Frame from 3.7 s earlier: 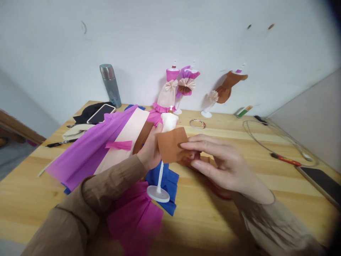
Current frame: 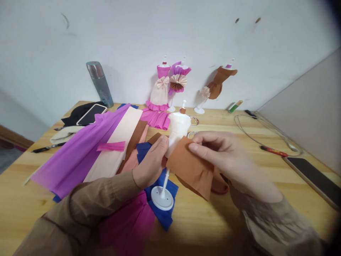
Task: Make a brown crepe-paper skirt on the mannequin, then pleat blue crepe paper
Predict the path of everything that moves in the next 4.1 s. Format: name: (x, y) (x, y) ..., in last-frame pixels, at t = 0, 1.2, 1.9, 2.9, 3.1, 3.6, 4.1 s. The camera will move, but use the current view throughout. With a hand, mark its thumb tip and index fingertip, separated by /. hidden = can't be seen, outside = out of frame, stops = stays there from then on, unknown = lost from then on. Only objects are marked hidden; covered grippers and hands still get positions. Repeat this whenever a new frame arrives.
left hand: (175, 133)/(179, 142) (171, 138)/(174, 146) (185, 150)/(175, 145) (178, 144)/(174, 150) (176, 142)/(173, 147) (179, 142)/(176, 145) (181, 144)/(172, 147)
right hand: (187, 145)/(199, 157) (189, 147)/(201, 162) (186, 145)/(197, 160) (179, 146)/(196, 158) (184, 144)/(193, 157) (183, 147)/(185, 153) (180, 149)/(188, 153)

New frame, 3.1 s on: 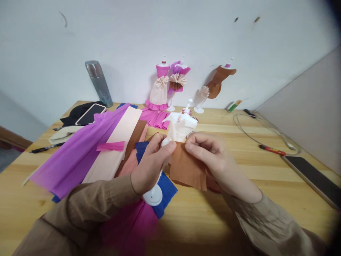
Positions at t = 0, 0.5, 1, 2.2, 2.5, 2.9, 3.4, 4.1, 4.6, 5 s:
small white mannequin with cream bodice: (175, 137) (176, 136) (177, 136) (172, 132) (172, 132) (174, 131) (177, 131) (182, 134) (183, 135) (185, 136)
brown crepe-paper skirt piece: (187, 168) (186, 168) (185, 168) (167, 156) (167, 156) (172, 158) (178, 161) (191, 170) stops
left hand: (176, 141)/(172, 146) (179, 142)/(175, 144) (180, 143)/(172, 147) (170, 130)/(175, 133) (170, 130)/(191, 138) unknown
right hand: (183, 144)/(193, 156) (182, 146)/(184, 152) (179, 148)/(187, 152) (208, 122)/(180, 150) (206, 122)/(180, 148) (198, 124)/(177, 145) (184, 146)/(187, 151) (187, 149)/(189, 152) (186, 147)/(191, 153) (183, 148)/(192, 153)

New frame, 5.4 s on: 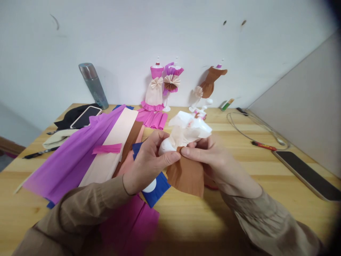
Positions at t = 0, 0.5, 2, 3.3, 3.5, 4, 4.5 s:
small white mannequin with cream bodice: (180, 138) (177, 135) (176, 137) (171, 135) stops
brown crepe-paper skirt piece: (185, 173) (179, 167) (180, 172) (179, 162) (180, 163) (180, 164) (183, 165)
left hand: (183, 154)/(172, 142) (178, 141)/(172, 141) (181, 148)/(175, 141) (174, 138)/(170, 143) (173, 139)/(170, 143) (175, 141)/(177, 139) (173, 141)/(174, 141)
right hand: (178, 149)/(189, 154) (178, 143)/(187, 150) (177, 149)/(185, 156) (177, 143)/(183, 150) (176, 144)/(180, 148) (177, 144)/(183, 149) (177, 145)/(185, 151)

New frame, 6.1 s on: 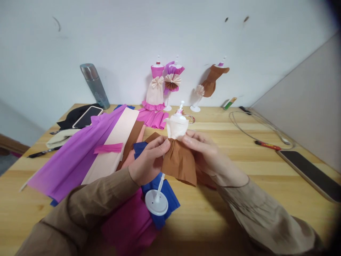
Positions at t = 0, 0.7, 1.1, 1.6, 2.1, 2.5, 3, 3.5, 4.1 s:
small white mannequin with cream bodice: (175, 137) (174, 136) (175, 137) (175, 138) (175, 135) (179, 141) (194, 130) stops
brown crepe-paper skirt piece: (179, 161) (181, 161) (182, 162) (181, 162) (180, 159) (180, 165) (191, 151) stops
left hand: (176, 140)/(175, 143) (175, 141)/(172, 145) (175, 141)/(173, 145) (176, 142)/(177, 143) (176, 141)/(176, 141) (180, 145)/(184, 139) (177, 145)/(166, 160) (190, 159)/(171, 171) (186, 163)/(175, 159)

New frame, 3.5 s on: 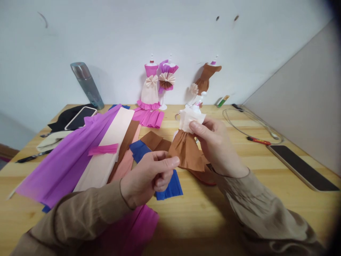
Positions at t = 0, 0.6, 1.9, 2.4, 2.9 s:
small white mannequin with cream bodice: (186, 129) (187, 129) hidden (168, 132) (172, 133)
brown crepe-paper skirt piece: (186, 150) (185, 149) (164, 149) (170, 154) (176, 159)
left hand: (184, 158)/(166, 170) (181, 162)/(170, 159) unknown
right hand: (188, 123)/(180, 118) (189, 122)/(181, 121) (175, 131)/(178, 141) (179, 140)/(187, 146) (176, 144)/(184, 149)

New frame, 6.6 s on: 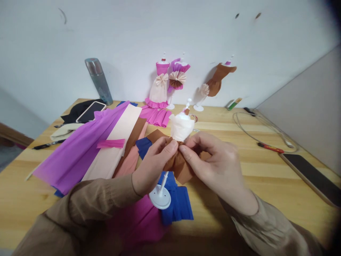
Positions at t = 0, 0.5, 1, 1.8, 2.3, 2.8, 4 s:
brown crepe-paper skirt piece: (179, 163) (181, 165) (184, 165) (180, 159) (182, 159) (181, 159) (177, 154)
right hand: (182, 146)/(188, 154) (184, 147)/(187, 156) (183, 143)/(190, 153) (178, 145)/(189, 152) (179, 145)/(188, 151) (178, 145)/(182, 149) (177, 143)/(191, 150)

